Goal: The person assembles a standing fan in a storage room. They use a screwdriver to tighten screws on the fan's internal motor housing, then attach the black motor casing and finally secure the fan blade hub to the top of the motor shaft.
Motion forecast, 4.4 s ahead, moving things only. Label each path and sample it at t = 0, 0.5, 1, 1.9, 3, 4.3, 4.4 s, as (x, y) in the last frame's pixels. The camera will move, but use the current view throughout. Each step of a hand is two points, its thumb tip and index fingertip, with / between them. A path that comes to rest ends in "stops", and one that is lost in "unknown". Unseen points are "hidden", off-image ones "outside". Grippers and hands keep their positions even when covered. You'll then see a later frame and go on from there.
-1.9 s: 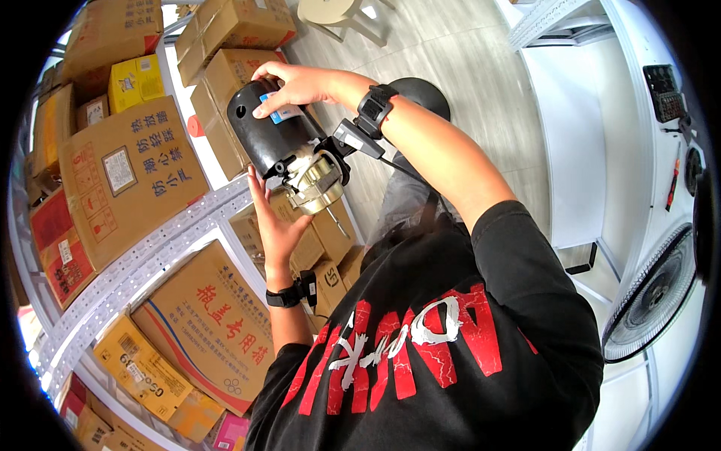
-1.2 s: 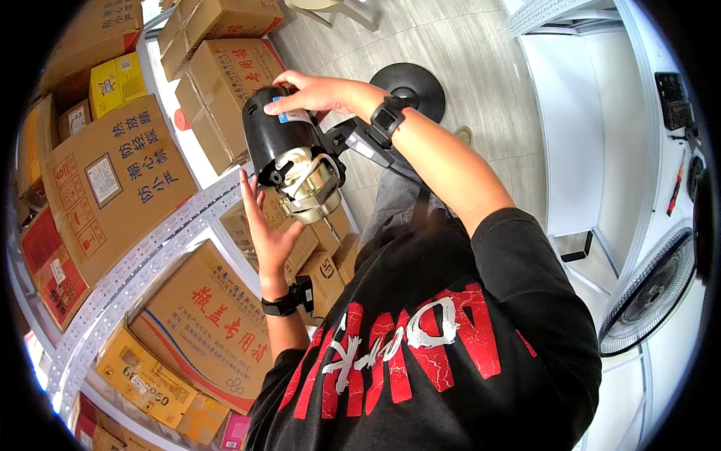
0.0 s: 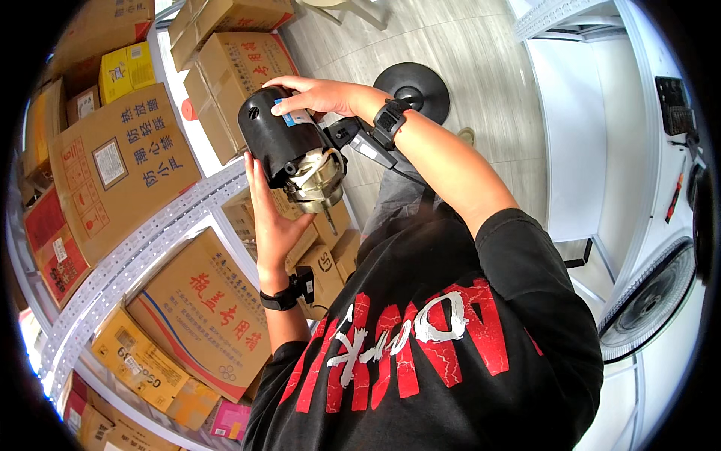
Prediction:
black plastic motor casing: (279, 132) (281, 122) (278, 115) (278, 104) (278, 129) (289, 148) (291, 147)
left hand: (313, 207)/(255, 156) (325, 206)/(256, 153) (333, 196)/(252, 147) (333, 196)/(275, 151) (329, 184)/(273, 143) (339, 193)/(257, 154) (340, 193)/(257, 154)
right hand: (270, 113)/(266, 92) (261, 111)/(275, 85) (261, 108)/(268, 77) (265, 94)/(270, 63) (277, 132)/(268, 78) (271, 117)/(265, 100) (271, 113)/(266, 97)

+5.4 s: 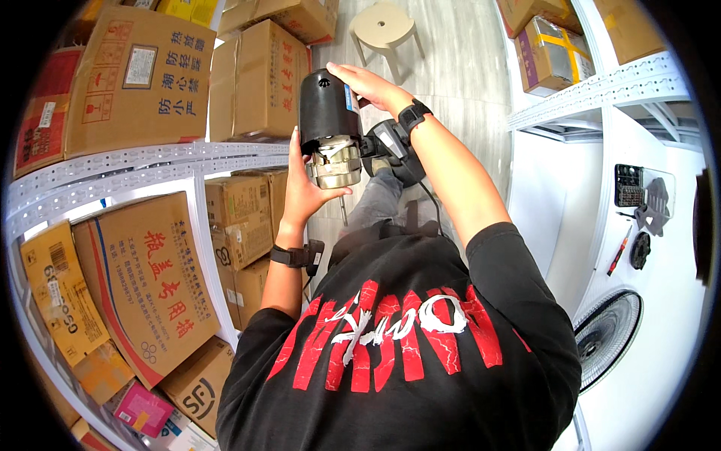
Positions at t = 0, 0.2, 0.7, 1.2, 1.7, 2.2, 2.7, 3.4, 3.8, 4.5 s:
black plastic motor casing: (329, 107) (329, 105) (345, 104) (377, 95) (392, 90) (417, 77) (390, 86) (414, 80) (396, 93) (385, 101)
left hand: (352, 195)/(292, 131) (352, 194)/(291, 131) (355, 194)/(301, 140) (361, 189)/(351, 181) (391, 203)/(387, 229) (393, 206)/(389, 227) (399, 202)/(400, 212) (390, 197)/(390, 206) (394, 198)/(386, 214) (388, 203)/(386, 214)
right hand: (329, 65)/(326, 78) (327, 64)/(324, 76) (351, 62)/(340, 77) (345, 67)/(381, 58) (358, 60)/(388, 54) (382, 40)/(404, 47) (353, 63)/(385, 58) (383, 54)/(410, 59) (362, 65)/(392, 64) (350, 74)/(381, 62)

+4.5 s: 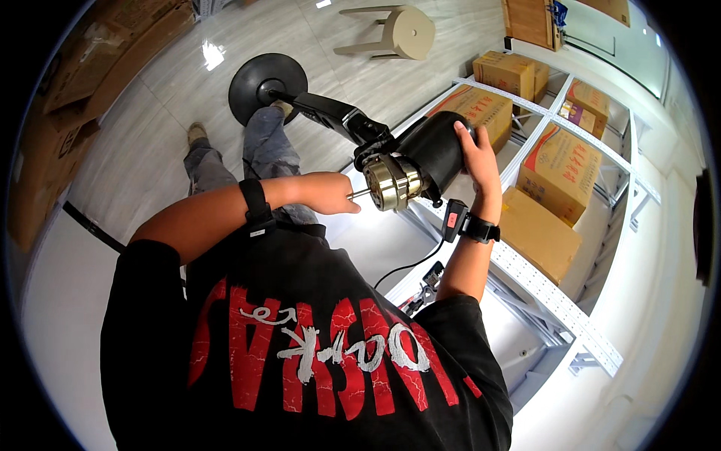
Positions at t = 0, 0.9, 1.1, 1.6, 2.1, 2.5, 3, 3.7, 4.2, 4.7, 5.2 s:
black plastic motor casing: (434, 151) (441, 168) (439, 168) (433, 169) (422, 167) (422, 156) (408, 162) (419, 167) (423, 164) (417, 154) (423, 148)
left hand: (359, 210)/(330, 206) (361, 212)/(337, 208) (360, 212)/(335, 207) (357, 207)/(329, 201) (342, 209)/(328, 175) (368, 187)/(435, 140) (365, 177)/(417, 138) (364, 187)/(429, 138) (361, 189)/(425, 143) (359, 187)/(421, 138) (364, 191)/(426, 132)
right hand: (459, 124)/(462, 136) (472, 149)/(469, 156) (470, 157)/(469, 152) (467, 161)/(467, 151) (461, 163)/(461, 152) (460, 159)/(458, 143) (457, 161)/(446, 151) (453, 170)/(453, 156) (466, 166)/(446, 153) (463, 159)/(440, 147) (468, 147)/(448, 131)

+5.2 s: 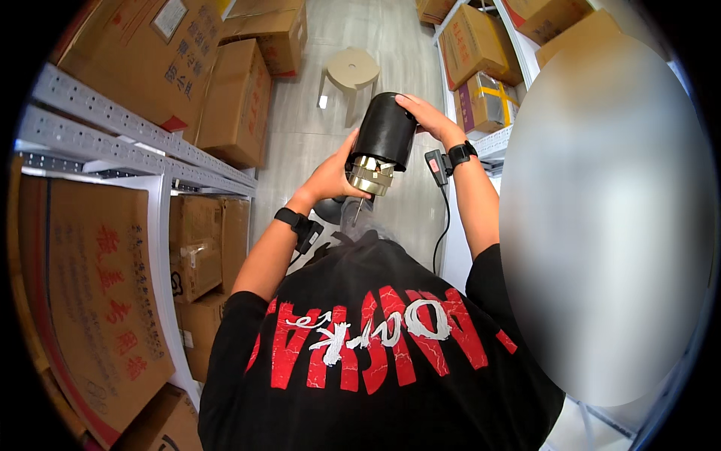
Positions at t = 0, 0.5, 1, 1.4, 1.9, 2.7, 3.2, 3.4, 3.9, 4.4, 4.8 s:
black plastic motor casing: (385, 132) (382, 132) (375, 119) (370, 120) (370, 127) (377, 143) (385, 142) (375, 124) (366, 122) (373, 131) (373, 136)
left hand: (370, 198)/(359, 128) (361, 198)/(354, 131) (345, 187)/(341, 131) (344, 184)/(342, 133) (343, 185)/(338, 124) (345, 187)/(352, 122) (397, 155)/(373, 96) (392, 127)/(361, 92) (383, 116)/(351, 92) (389, 135)/(363, 94) (386, 141)/(366, 97)
right hand: (395, 96)/(390, 101) (394, 99)/(389, 104) (392, 84)/(385, 91) (388, 87)/(379, 96) (384, 94)/(379, 98) (396, 120)/(394, 104) (384, 161)/(373, 157) (359, 174)/(351, 172) (366, 166)/(356, 166) (370, 170)/(353, 167) (360, 171)/(354, 174)

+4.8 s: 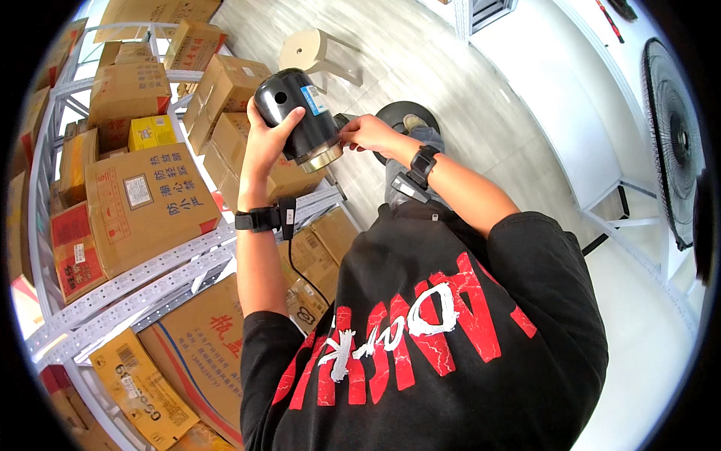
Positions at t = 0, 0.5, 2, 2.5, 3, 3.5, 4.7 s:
black plastic motor casing: (295, 113) (289, 117) (296, 116) (310, 113) (318, 120) (336, 98) (331, 71)
left hand: (299, 109)/(263, 95) (288, 111)/(252, 105) (277, 129)/(258, 116) (287, 132)/(285, 119) (301, 137)/(302, 128) (343, 175)/(295, 147) (351, 156)/(309, 139)
right hand: (338, 135)/(339, 142) (334, 127)/(335, 132) (310, 113)/(330, 104) (321, 105)/(328, 101) (320, 107)/(328, 97) (333, 83)/(340, 82) (291, 50)/(309, 48)

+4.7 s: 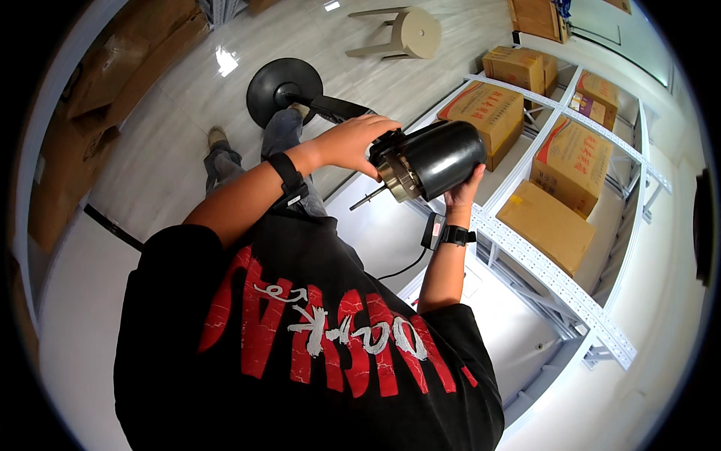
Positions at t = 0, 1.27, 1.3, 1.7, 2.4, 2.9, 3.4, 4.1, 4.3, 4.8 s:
black plastic motor casing: (442, 158) (467, 179) (471, 179) (456, 174) (448, 174) (425, 174) (421, 157) (435, 165) stops
left hand: (376, 176)/(402, 130) (383, 180)/(393, 147) (382, 181)/(393, 147) (379, 181)/(390, 149) (376, 180)/(390, 150) (366, 173)/(394, 151) (384, 187)/(440, 144) (434, 196)/(470, 166) (427, 184)/(449, 164) (425, 176)/(451, 163)
right hand: (483, 166)/(465, 143) (501, 199)/(483, 170) (502, 199)/(484, 171) (488, 180)/(470, 161) (483, 175)/(461, 157) (457, 183)/(439, 162) (455, 168)/(438, 150) (454, 160)/(433, 144) (456, 161)/(434, 145) (460, 165)/(440, 149)

